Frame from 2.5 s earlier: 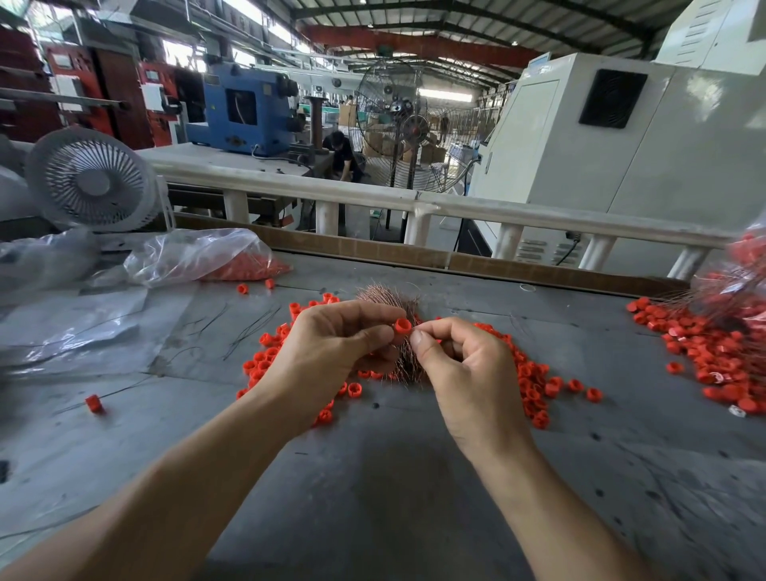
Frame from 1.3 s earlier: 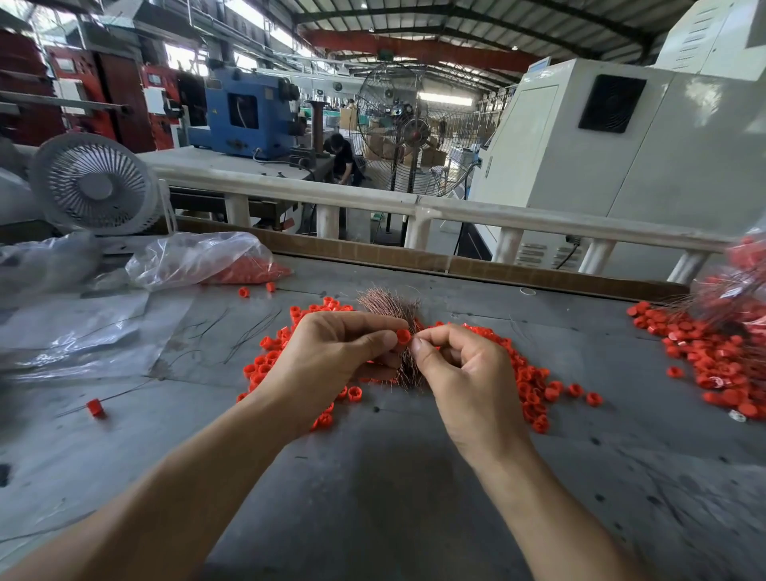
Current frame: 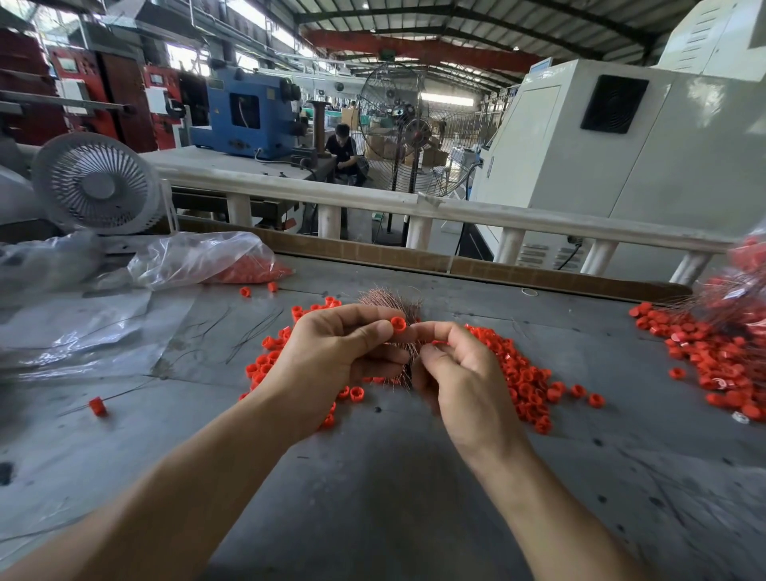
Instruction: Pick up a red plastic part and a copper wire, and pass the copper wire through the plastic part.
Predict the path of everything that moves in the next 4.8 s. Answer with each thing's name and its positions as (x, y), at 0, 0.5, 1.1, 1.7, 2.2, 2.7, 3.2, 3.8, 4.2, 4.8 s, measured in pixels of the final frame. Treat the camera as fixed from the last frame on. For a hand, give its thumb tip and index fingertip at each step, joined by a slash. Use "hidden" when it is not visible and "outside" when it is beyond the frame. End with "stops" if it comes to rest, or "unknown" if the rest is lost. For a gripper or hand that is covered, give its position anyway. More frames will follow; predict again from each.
thin copper wire: (416, 343) (410, 359) hidden hidden hidden hidden hidden hidden hidden hidden
left hand: (389, 329)/(402, 322) (385, 326)/(398, 323) (381, 326)/(393, 323) (384, 328)/(395, 326) (389, 327)/(398, 323) (389, 326)/(399, 323) (393, 333)/(403, 326) (398, 337)/(407, 330) (399, 332)/(411, 335) (401, 337)/(413, 340)
right hand: (422, 340)/(403, 335) (412, 355)/(394, 349) (469, 366)/(470, 374) (453, 351)/(458, 368) (422, 338)/(421, 335) (417, 339)/(418, 329) (414, 335)/(415, 333) (414, 340)/(411, 337) (406, 344)/(405, 327) (414, 343)/(413, 337)

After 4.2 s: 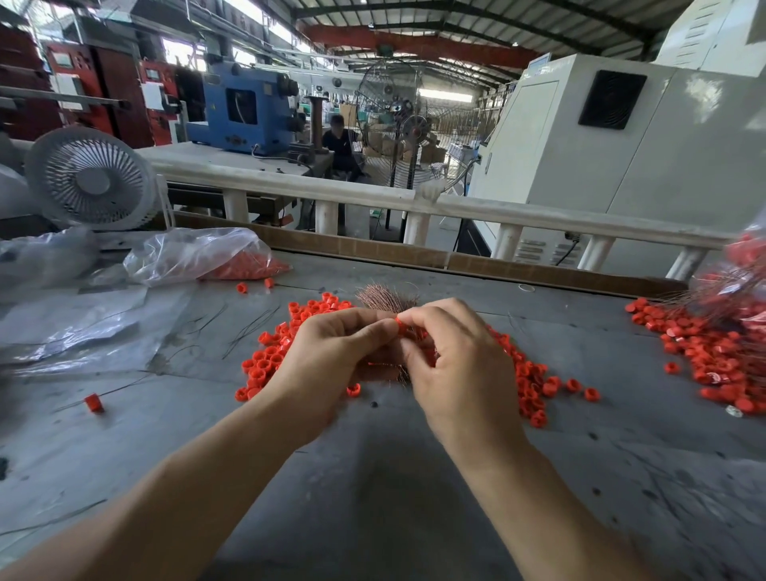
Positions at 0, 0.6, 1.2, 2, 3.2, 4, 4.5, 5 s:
thin copper wire: hidden hidden hidden hidden (437, 305) (428, 298) (422, 294) (416, 306)
left hand: (395, 327)/(407, 329) (397, 331)/(409, 334) (395, 329)/(407, 333) (396, 340)/(411, 348) (405, 345)/(422, 327) (386, 320)/(412, 320) (394, 324)/(415, 331) (422, 340)/(438, 342)
right hand: (402, 339)/(401, 322) (410, 338)/(409, 332) (402, 339)/(403, 329) (415, 355)/(409, 344) (413, 321)/(387, 355) (395, 327)/(406, 357) (399, 324)/(385, 353) (390, 330)/(386, 358)

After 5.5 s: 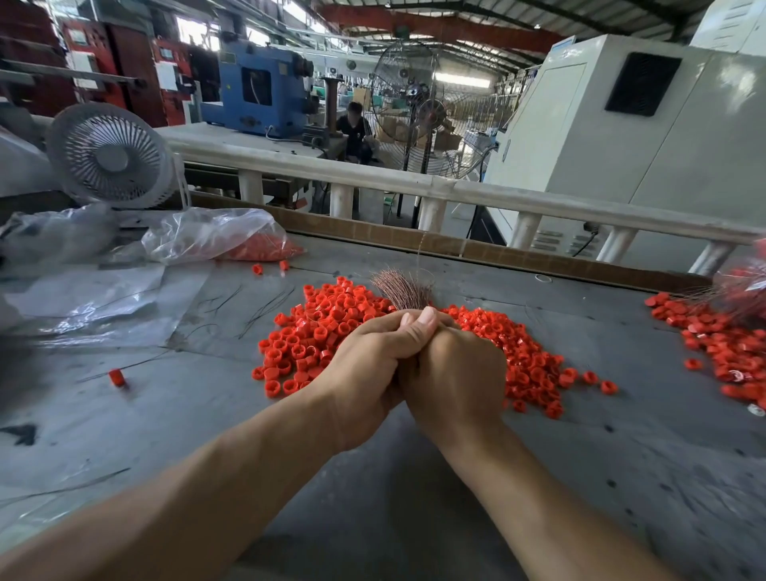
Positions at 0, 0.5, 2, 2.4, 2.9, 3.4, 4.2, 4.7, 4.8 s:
red plastic cap: hidden (421, 307) (415, 314) hidden hidden hidden (594, 374) stops
left hand: (435, 317)/(454, 329) (392, 296)/(426, 306) (406, 313)/(414, 314) (399, 307)/(408, 309) (385, 314)/(400, 318) (382, 316)/(392, 321) (378, 337)/(379, 339) (422, 337)/(419, 341) (420, 331)/(425, 329)
right hand: (411, 326)/(410, 351) (415, 306)/(415, 331) (414, 322)/(415, 317) (434, 312)/(437, 308) (590, 352)/(585, 351) (553, 333)/(555, 342) (423, 357)/(443, 356) (415, 317)/(423, 323) (441, 296)/(430, 296)

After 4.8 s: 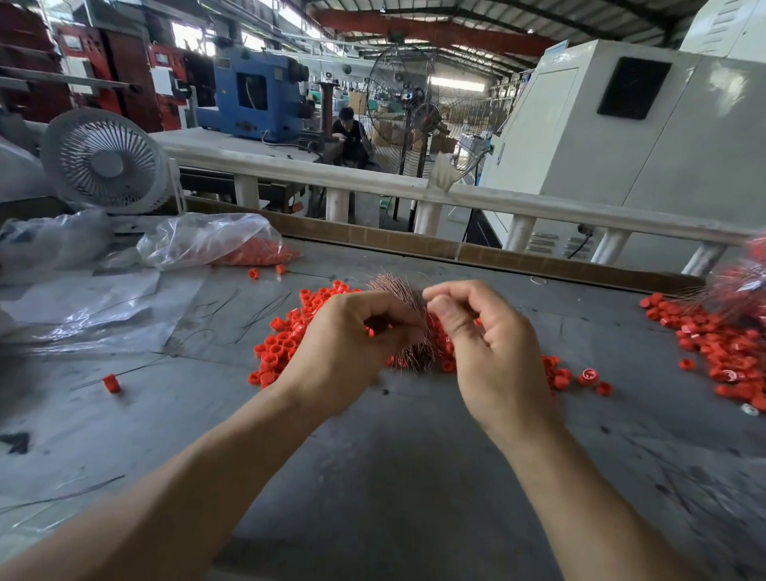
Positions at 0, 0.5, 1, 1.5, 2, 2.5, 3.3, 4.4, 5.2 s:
thin copper wire: (425, 314) (419, 328) (407, 316) (388, 293) (424, 296) (406, 342) (427, 333) stops
left hand: (416, 335)/(421, 332) (418, 324)/(425, 315) (390, 277)/(390, 279) (325, 254)/(325, 255) (353, 271)/(355, 270) (404, 331)/(397, 332) (392, 332)/(392, 322) (413, 320)/(417, 295) (413, 319)/(408, 299)
right hand: (436, 300)/(425, 299) (409, 335)/(404, 332) (419, 340)/(411, 345) (446, 317)/(438, 324) (536, 284)/(500, 294) (402, 348)/(404, 349) (432, 322)/(429, 330) (426, 307)/(420, 311) (428, 308)/(425, 315)

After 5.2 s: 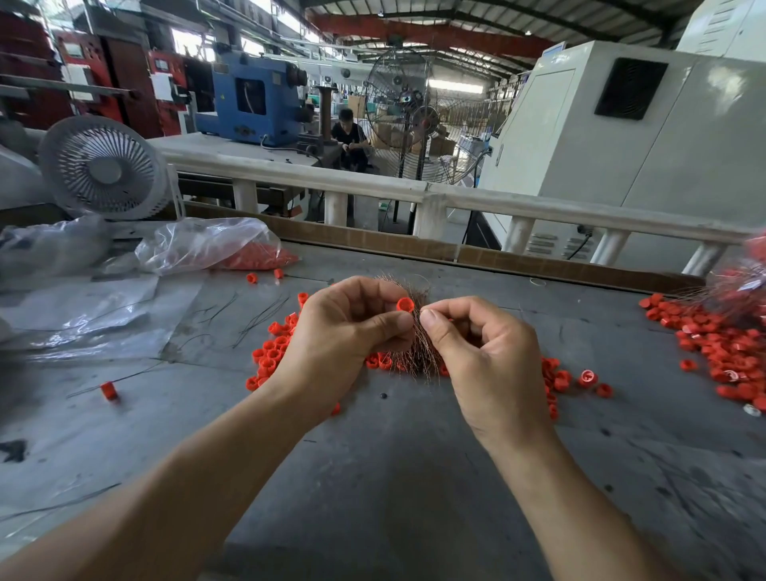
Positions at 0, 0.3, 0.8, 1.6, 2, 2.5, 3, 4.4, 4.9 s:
thin copper wire: (423, 339) (421, 342) (422, 342) (429, 344) (423, 338) (423, 348) (426, 352) (431, 366) (433, 379)
left hand: (410, 323)/(405, 302) (411, 325)/(407, 302) (405, 320)/(407, 304) (400, 316)/(418, 300) (399, 309)/(414, 303) (391, 303)/(399, 300) (395, 308)/(405, 308) (404, 310)/(412, 306) (413, 319)/(420, 311)
right hand: (425, 311)/(422, 318) (422, 314)/(416, 321) (422, 317)/(418, 327) (438, 317)/(421, 318) (429, 326)/(415, 311) (495, 317)/(483, 325) (446, 356)/(469, 373) (427, 313)/(431, 326) (423, 318)/(426, 308)

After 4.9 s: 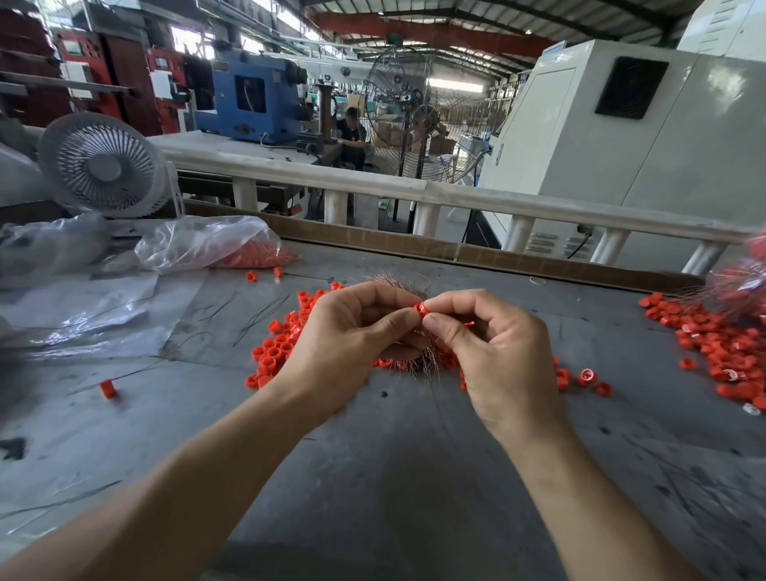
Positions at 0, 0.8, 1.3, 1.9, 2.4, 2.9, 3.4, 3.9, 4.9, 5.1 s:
red plastic cap: (419, 309) (423, 311) (418, 309) (418, 318) (421, 318) (426, 317) (424, 314) (418, 318) (412, 322) (412, 323)
left hand: (414, 317)/(420, 309) (416, 317)/(424, 314) (410, 313)/(418, 319) (413, 316)/(426, 323) (409, 313)/(423, 324) (410, 314)/(425, 329) (401, 313)/(415, 319) (401, 307)/(414, 321) (406, 318)/(399, 323) (403, 318)/(399, 326)
right hand: (423, 316)/(426, 306) (429, 317)/(428, 308) (410, 327)/(415, 307) (415, 327)/(416, 319) (415, 325)/(422, 322) (423, 317)/(431, 326) (423, 315)/(430, 318) (412, 326)/(416, 314) (404, 331)/(408, 321) (408, 330)/(412, 324)

